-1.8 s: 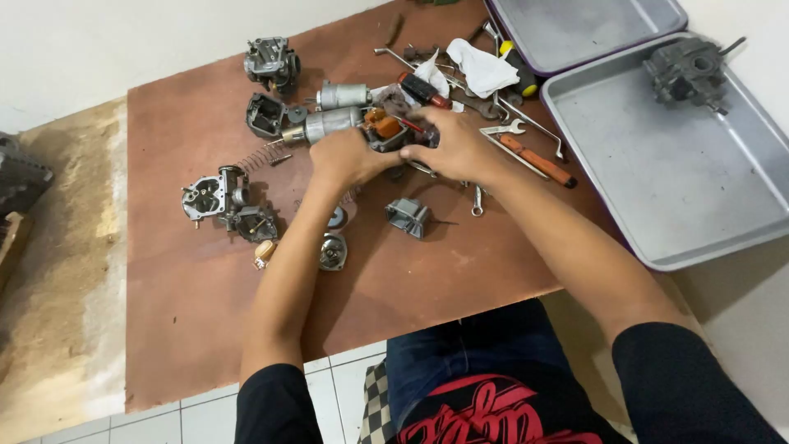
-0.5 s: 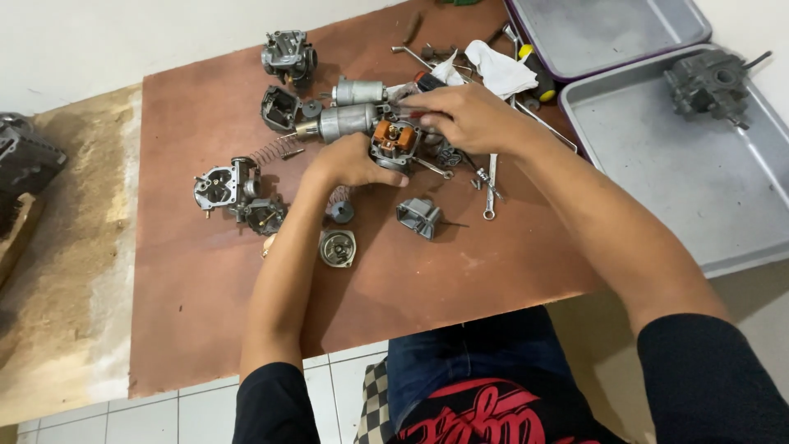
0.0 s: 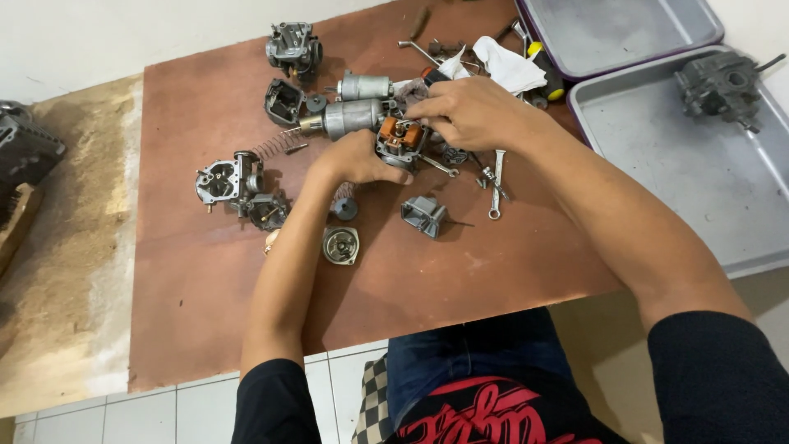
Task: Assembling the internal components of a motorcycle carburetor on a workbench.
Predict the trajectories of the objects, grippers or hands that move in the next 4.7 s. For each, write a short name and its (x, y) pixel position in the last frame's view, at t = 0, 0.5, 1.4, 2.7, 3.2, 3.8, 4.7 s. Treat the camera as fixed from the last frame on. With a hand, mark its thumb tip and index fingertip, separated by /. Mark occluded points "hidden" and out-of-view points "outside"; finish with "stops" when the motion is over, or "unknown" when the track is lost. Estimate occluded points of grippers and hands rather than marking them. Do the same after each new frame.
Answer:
carburetor body with orange floats: (401, 141) (400, 141) (402, 143) (404, 145) (406, 155) (406, 151) (413, 159)
left hand: (402, 183)/(386, 168) (400, 182)/(384, 170) (403, 183)/(385, 171) (399, 186)/(379, 176) (393, 190)/(379, 172) (389, 193)/(392, 169) (381, 183)/(404, 143)
right hand: (437, 118)/(415, 116) (445, 123)/(420, 117) (421, 120)/(411, 119) (424, 120)/(404, 121) (419, 143)/(393, 143) (427, 124)/(412, 113) (428, 142)/(408, 138)

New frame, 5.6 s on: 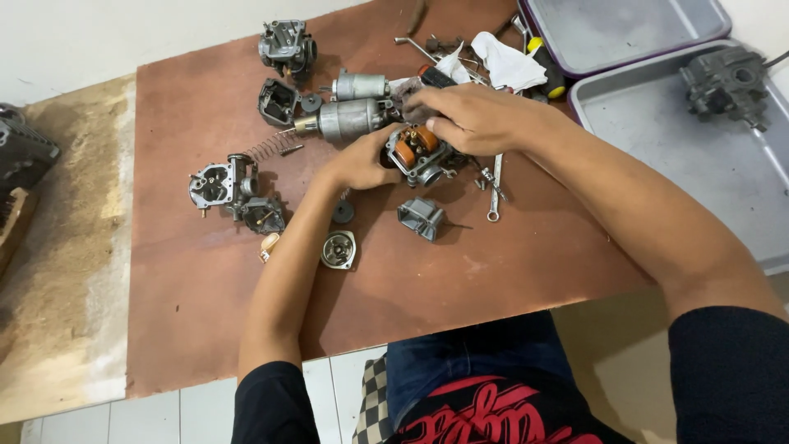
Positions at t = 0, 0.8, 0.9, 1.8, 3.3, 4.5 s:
left hand: (396, 180)/(411, 131) (396, 182)/(411, 140) (396, 180)/(408, 141) (402, 195)/(405, 111) (410, 193)/(411, 135) (409, 197)/(411, 135)
right hand: (441, 121)/(415, 104) (426, 126)/(419, 131) stops

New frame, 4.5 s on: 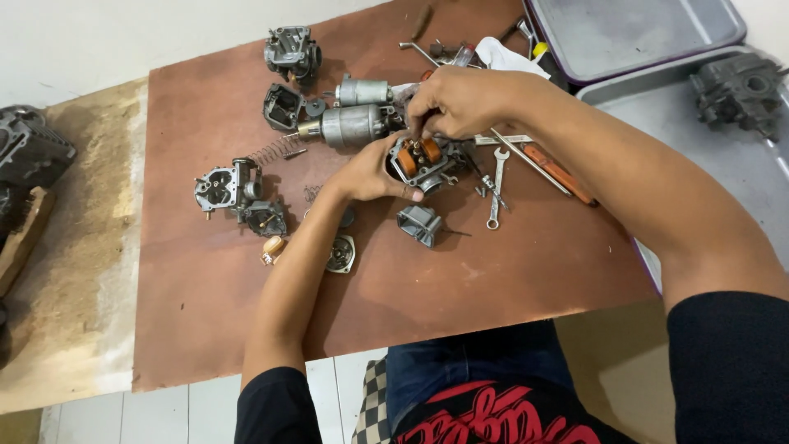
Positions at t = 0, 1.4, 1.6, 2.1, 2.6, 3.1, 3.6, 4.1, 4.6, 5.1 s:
small clear-handled screwdriver with red cap: (461, 59) (534, 99) (557, 92) (499, 130) (518, 147) (511, 99) (446, 51) (430, 49) (438, 62) (410, 98)
right hand: (438, 128)/(419, 138) (448, 134)/(442, 135) (473, 118)/(456, 111) (497, 114)/(500, 106) (563, 151)/(551, 129) (528, 115)/(546, 121) (454, 70)/(446, 73) (432, 67)/(424, 41) (436, 82)/(428, 34) (408, 103)/(407, 65)

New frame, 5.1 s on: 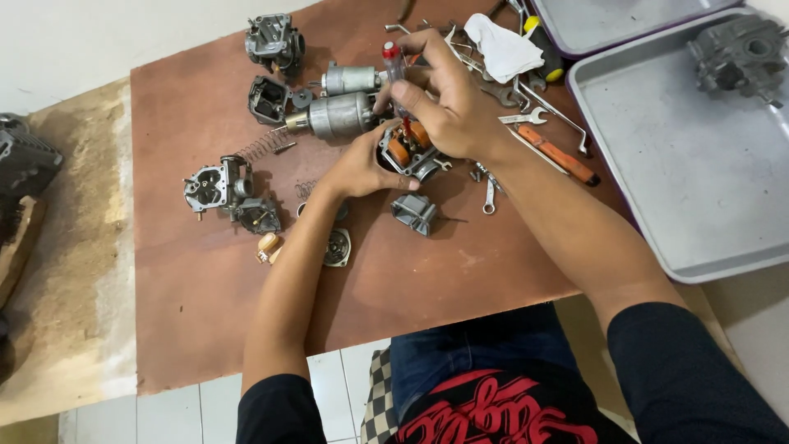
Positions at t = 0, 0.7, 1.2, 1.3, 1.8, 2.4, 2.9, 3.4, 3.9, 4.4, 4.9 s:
small clear-handled screwdriver with red cap: (398, 86) (403, 88) (402, 92) (407, 91) (405, 90) (401, 102) (408, 97) (421, 95) (456, 115) (454, 126) (453, 129)
right hand: (396, 92)/(393, 52) (403, 94)/(397, 53) (406, 99)/(396, 64) (410, 98)/(400, 64) (409, 100)/(392, 42) (407, 110)/(395, 69) (406, 109)/(405, 65) (441, 105)/(403, 66) (458, 129)/(450, 115) (433, 139)/(434, 121) (433, 142)/(432, 118)

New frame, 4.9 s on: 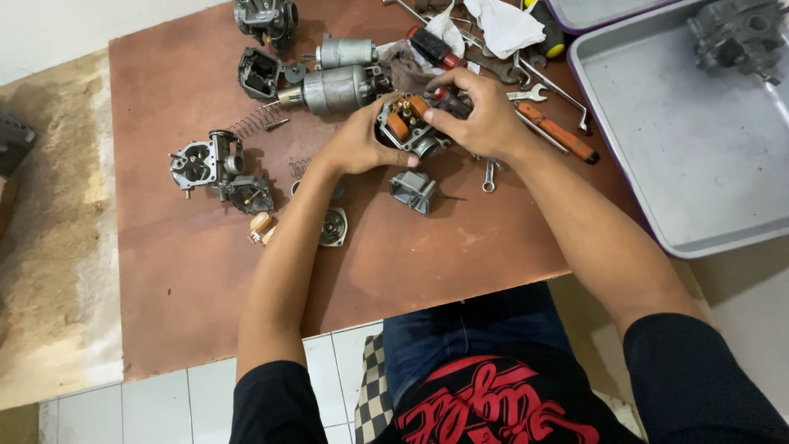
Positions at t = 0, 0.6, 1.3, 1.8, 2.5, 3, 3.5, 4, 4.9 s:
small clear-handled screwdriver with red cap: (451, 102) (452, 104) (481, 79) (477, 93) (472, 101) (471, 108) (490, 116) stops
gray metal carburetor float bowl: (413, 191) (413, 191) (413, 191) (413, 191) (413, 191) (413, 191) (407, 196) (399, 206) (400, 188)
right hand: (431, 116)/(430, 91) (438, 117)/(432, 87) (480, 92)/(468, 59) (479, 110)/(471, 75) (480, 111)/(471, 84) (463, 111)/(455, 105) (419, 208)/(428, 187) (409, 211)/(418, 192) (431, 178)/(390, 156)

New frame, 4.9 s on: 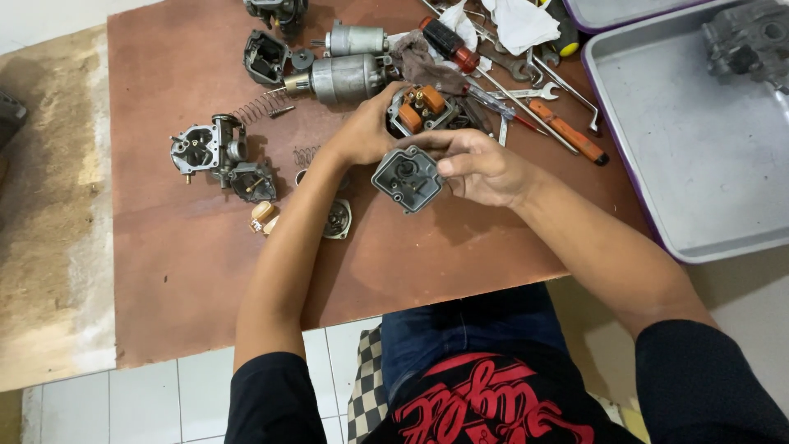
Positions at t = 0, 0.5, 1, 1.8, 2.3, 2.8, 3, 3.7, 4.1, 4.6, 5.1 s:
gray metal carburetor float bowl: (408, 179) (411, 186) (410, 195) (416, 197) (411, 195) (431, 176) (457, 131) (491, 84) (488, 72) (491, 73) (441, 77)
left hand: (419, 152)/(416, 86) (423, 155)/(412, 83) (407, 158)/(416, 85) (415, 160)/(413, 85) (411, 159)/(413, 84) (418, 162)/(417, 89) (427, 164)/(413, 93) (438, 157)/(400, 101) stops
right hand: (443, 168)/(401, 145) (439, 172)/(405, 154) (411, 166)/(391, 169) (422, 161)/(387, 175) (421, 172)/(394, 165) (443, 154)/(412, 136) (485, 120)/(452, 98) (526, 71)/(501, 57) (516, 63)/(497, 31) (526, 52)/(515, 42) (434, 111)/(443, 64)

